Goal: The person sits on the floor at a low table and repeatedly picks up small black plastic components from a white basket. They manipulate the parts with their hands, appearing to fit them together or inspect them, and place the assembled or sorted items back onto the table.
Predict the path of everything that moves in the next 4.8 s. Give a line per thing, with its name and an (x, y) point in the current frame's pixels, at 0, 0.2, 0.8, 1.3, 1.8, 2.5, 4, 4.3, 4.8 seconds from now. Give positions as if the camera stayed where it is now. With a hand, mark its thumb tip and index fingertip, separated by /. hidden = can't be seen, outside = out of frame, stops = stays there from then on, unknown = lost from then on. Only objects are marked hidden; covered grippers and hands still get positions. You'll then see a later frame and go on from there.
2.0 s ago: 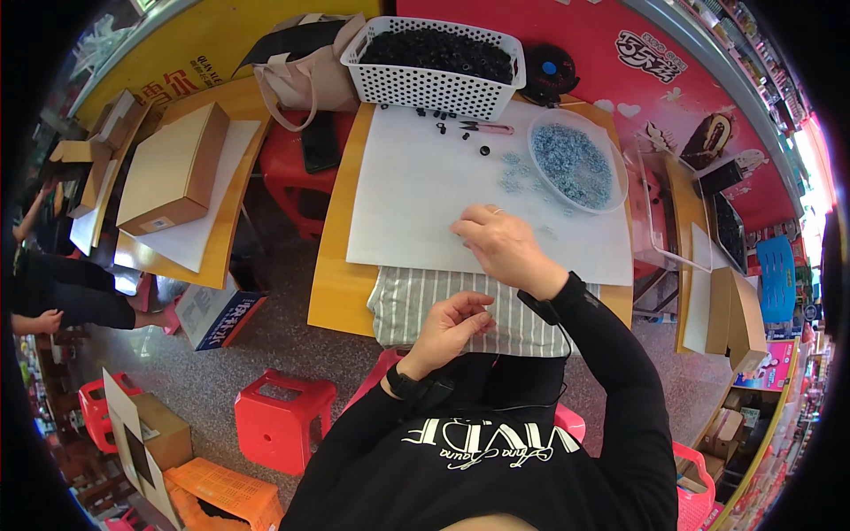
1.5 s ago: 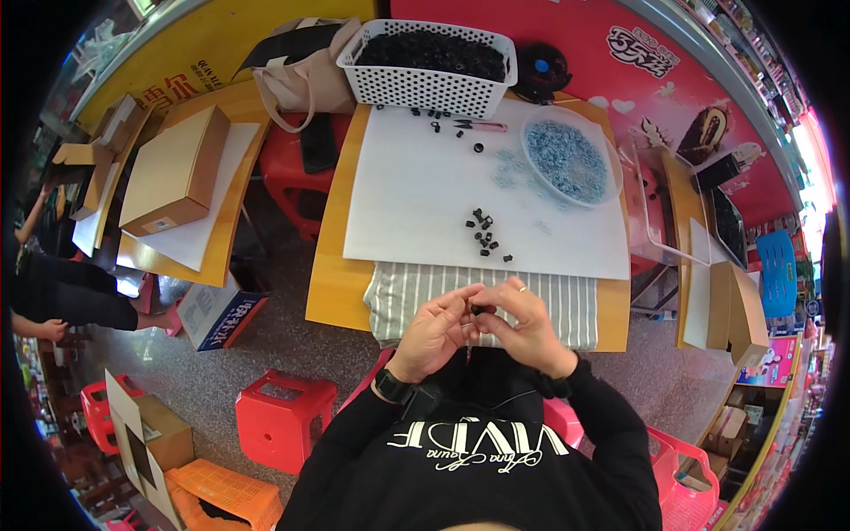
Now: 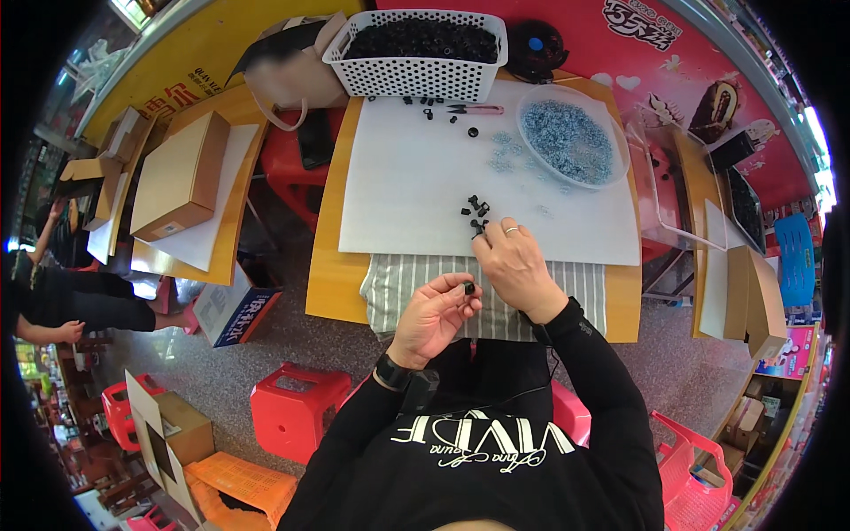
black plastic ring cap: (469, 287) (466, 287) (473, 290) (472, 291) (472, 289) (477, 292) (479, 305) (481, 309) (480, 313)
small black plastic cylinder: (504, 246) (504, 246) (504, 246) (505, 247) (494, 288) (478, 295) (480, 305) hidden hidden
left hand: (456, 285)/(469, 278) (455, 286)/(468, 278) (464, 291)/(475, 280) (461, 291)/(476, 276) (461, 289)/(474, 276) (466, 294)/(476, 281) (470, 307)/(476, 288) (472, 307)/(478, 276) (475, 314)/(481, 283)
right hand: (493, 254)/(490, 249) (501, 251)/(495, 245) (476, 286)/(480, 281) (511, 256)/(513, 247) (500, 286)/(505, 280) (482, 299)/(487, 296) (479, 317)/(484, 303) (480, 324)/(469, 294) (476, 325)/(473, 304)

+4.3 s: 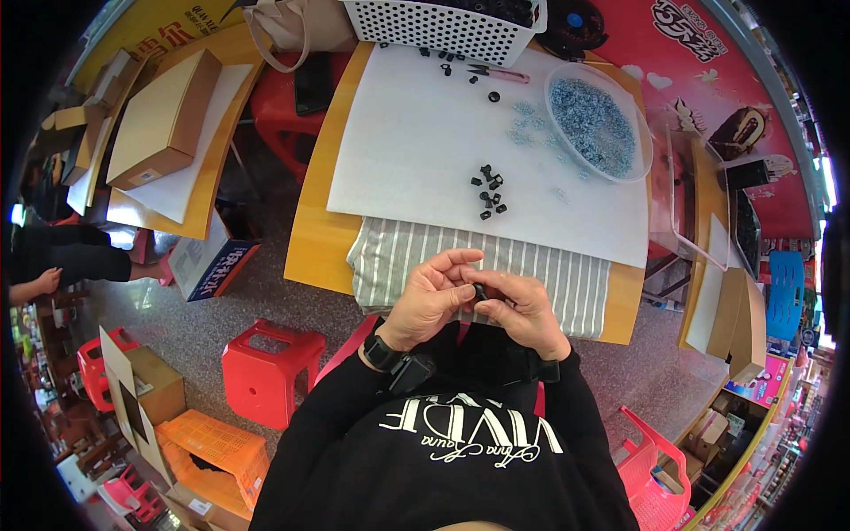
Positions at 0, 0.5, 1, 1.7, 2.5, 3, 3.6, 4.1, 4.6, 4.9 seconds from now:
black plastic ring cap: (479, 291) (479, 295) (474, 297) hidden hidden (496, 285) (509, 293) (501, 304) (508, 277) (506, 280)
left hand: (471, 288)/(481, 254) (473, 295)/(483, 262) (465, 293)/(481, 270) (482, 290)/(510, 266) (482, 297)/(517, 273) (490, 284)/(499, 257) (497, 307)/(515, 279) (492, 316)/(508, 291) (499, 285)/(511, 259) (490, 279)/(511, 258)
right hand: (477, 307)/(470, 274) (473, 307)/(472, 284) (464, 310)/(467, 288) (499, 303)/(496, 292) (498, 316)/(499, 306) (498, 302)/(502, 285) (501, 306)/(513, 289) (497, 316)/(510, 299) (512, 291)/(517, 273) (513, 287)/(509, 271)

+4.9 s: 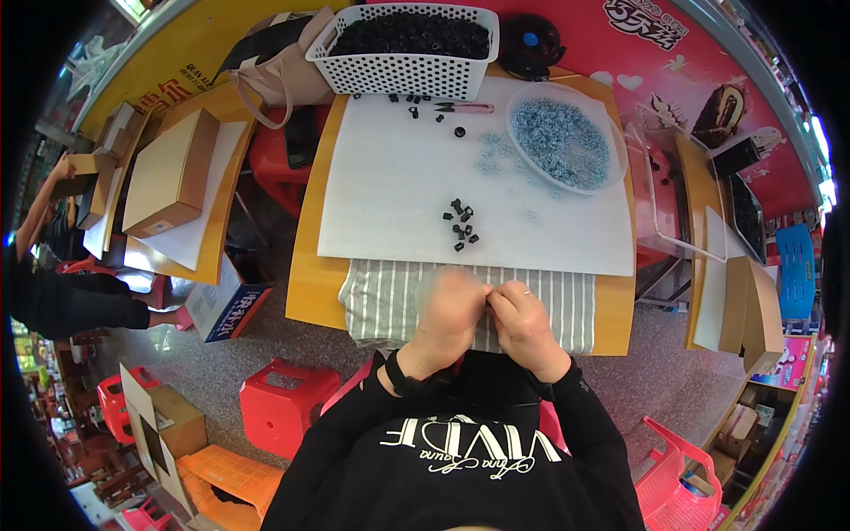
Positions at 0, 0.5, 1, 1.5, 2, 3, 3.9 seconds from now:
black plastic ring cap: (486, 306) (483, 312) (479, 319) (481, 341) hidden hidden hidden
left hand: (473, 306)/(489, 284) (475, 318)/(491, 286) (477, 329)/(491, 300) (482, 353)/(488, 331) (477, 320)/(481, 313) (480, 331)/(491, 321) (468, 326)/(472, 323)
right hand: (497, 312)/(490, 296) (489, 319)/(487, 308) (487, 313)/(487, 311) (504, 333)/(506, 337) (582, 288)/(578, 276) (495, 358)/(495, 353) (523, 318)/(510, 308)

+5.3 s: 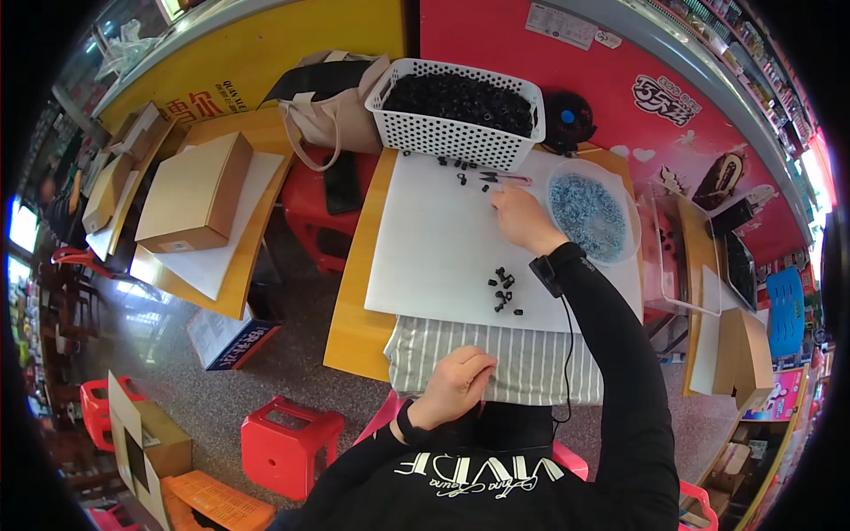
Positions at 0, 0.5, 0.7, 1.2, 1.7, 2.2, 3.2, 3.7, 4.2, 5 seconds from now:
left hand: (489, 368)/(493, 362) (499, 371)/(504, 347) (502, 367)/(507, 351) (491, 359)/(503, 344) (488, 355)/(498, 345) (490, 360)/(501, 349) (490, 358)/(502, 348) (488, 355)/(499, 346) (491, 355)/(499, 344) (483, 350)/(491, 338)
right hand: (505, 212)/(499, 207) (509, 357)/(507, 340) (511, 359)/(508, 347) (564, 289)/(568, 287) (520, 359)/(521, 356) (514, 365)/(515, 362) (508, 360)/(512, 362) (506, 366)/(510, 361) (508, 365)/(511, 358) (573, 287)/(576, 281)

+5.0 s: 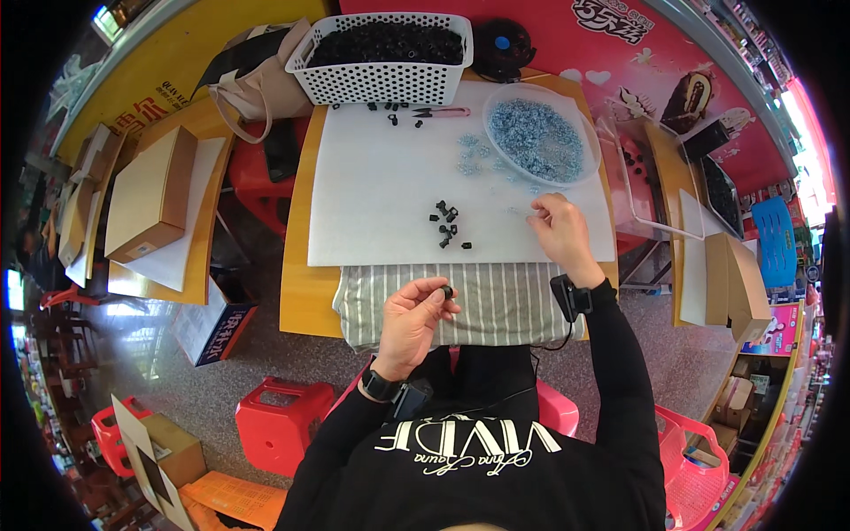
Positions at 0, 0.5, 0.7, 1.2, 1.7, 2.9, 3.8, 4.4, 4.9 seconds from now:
left hand: (437, 293)/(443, 280) (434, 293)/(443, 280) (437, 294)/(446, 281) (428, 294)/(434, 280) (418, 291)/(427, 277) (399, 286)/(419, 282) (372, 326)/(417, 286) (354, 291)/(381, 277) (368, 299)/(394, 259)
right hand: (531, 217)/(534, 210) (527, 217)/(526, 210) (525, 214)/(525, 205) (515, 216)/(515, 209) (445, 298)/(453, 289) (443, 305)/(452, 305) (437, 315)/(453, 306) (436, 306)/(456, 299) (447, 306)/(457, 302)

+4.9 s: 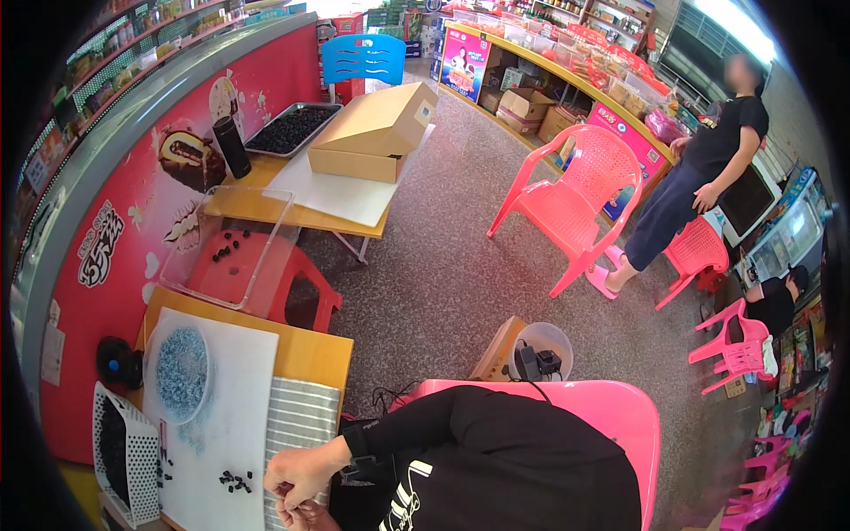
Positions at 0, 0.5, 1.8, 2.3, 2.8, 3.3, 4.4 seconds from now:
black plastic ring cap: hidden (291, 515) (291, 503) (295, 499) (299, 497) (298, 495) (301, 490)
small black plastic cylinder: (250, 474) (250, 474) (289, 506) (292, 501) hidden hidden (301, 490)
left hand: outside/(278, 505) (292, 521)/(284, 510) (293, 508)/(285, 496) (296, 505)/(289, 494) (298, 501)/(293, 491) (297, 500)/(292, 491) (304, 493)/(295, 483)
right hand: (292, 505)/(292, 493) (276, 468)/(273, 461) (297, 498)/(287, 500) (301, 494)/(292, 495) (309, 496)/(300, 496) (310, 493)/(302, 497) (312, 491)/(292, 489)

